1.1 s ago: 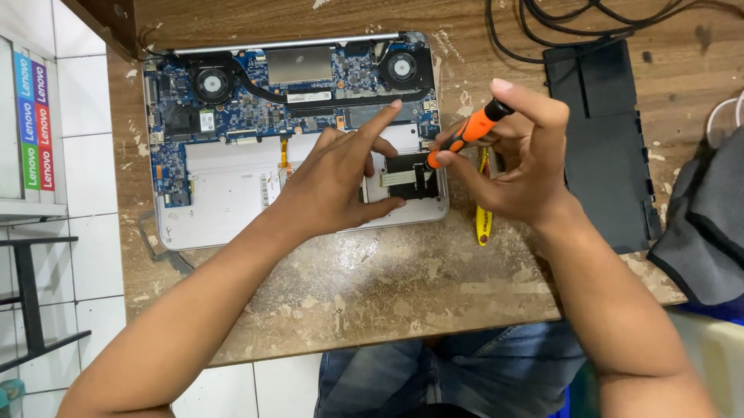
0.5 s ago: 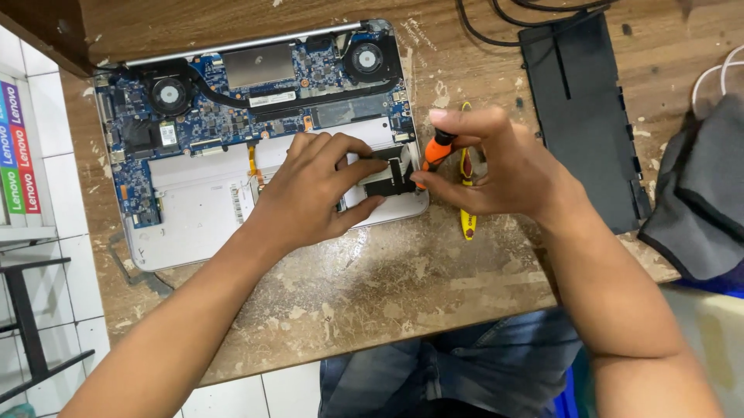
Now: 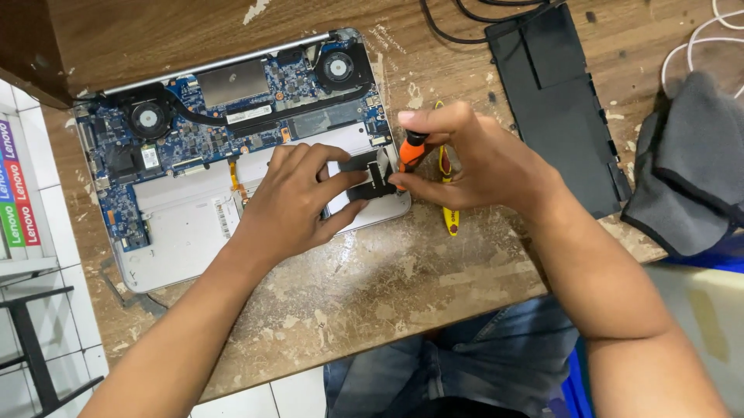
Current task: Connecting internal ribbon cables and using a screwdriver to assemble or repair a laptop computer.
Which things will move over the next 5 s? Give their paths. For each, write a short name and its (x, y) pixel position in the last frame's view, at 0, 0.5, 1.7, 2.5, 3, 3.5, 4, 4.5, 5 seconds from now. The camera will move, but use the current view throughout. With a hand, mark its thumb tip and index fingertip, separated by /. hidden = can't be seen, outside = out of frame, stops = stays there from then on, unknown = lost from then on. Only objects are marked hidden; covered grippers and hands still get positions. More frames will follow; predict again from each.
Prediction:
orange and black screwdriver: (410, 152) (419, 151) (413, 179) (412, 177) (406, 180) (433, 142) (428, 111) (438, 96) (408, 81)
opened silver laptop: (242, 160) (242, 160) (242, 160) (242, 160) (242, 160) (242, 160) (242, 160) (244, 176) (247, 182)
short white ribbon cable: (372, 172) (376, 170) (382, 166) (384, 164) (385, 167) (388, 168) (371, 179) (393, 195) (399, 199)
left hand: (366, 202)/(362, 176) (374, 211)/(364, 183) (381, 220)/(373, 182) (381, 221)/(380, 179) (383, 227)/(383, 176) (389, 229)/(383, 178) (392, 232)/(381, 183) (402, 247)/(397, 188) (416, 254)/(399, 191)
right hand: (400, 184)/(409, 121) (405, 179)/(417, 128) (416, 191)/(412, 176) (411, 193)/(413, 174) (408, 191)/(416, 173) (413, 173)/(424, 107) (410, 124)/(419, 54) (409, 107)/(445, 28) (384, 114)/(400, 26)

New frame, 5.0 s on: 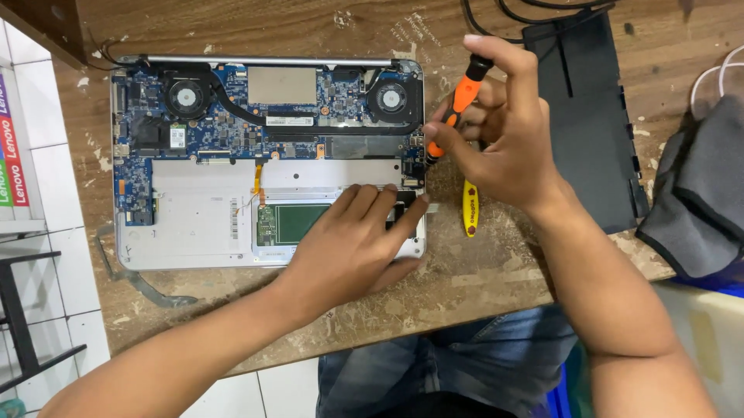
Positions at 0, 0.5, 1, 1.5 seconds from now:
orange and black screwdriver: (459, 104) (464, 120) (446, 163) (433, 187)
opened silver laptop: (270, 163) (269, 186) stops
short white ribbon cable: (416, 208) (413, 226) (397, 235) (392, 232)
left hand: (419, 260)/(418, 201) (404, 236)/(394, 235) (385, 250)/(382, 236) (386, 225)/(383, 221)
right hand: (424, 127)/(469, 50) (428, 141)/(473, 63) (425, 158)/(441, 124) (412, 194)/(415, 150)

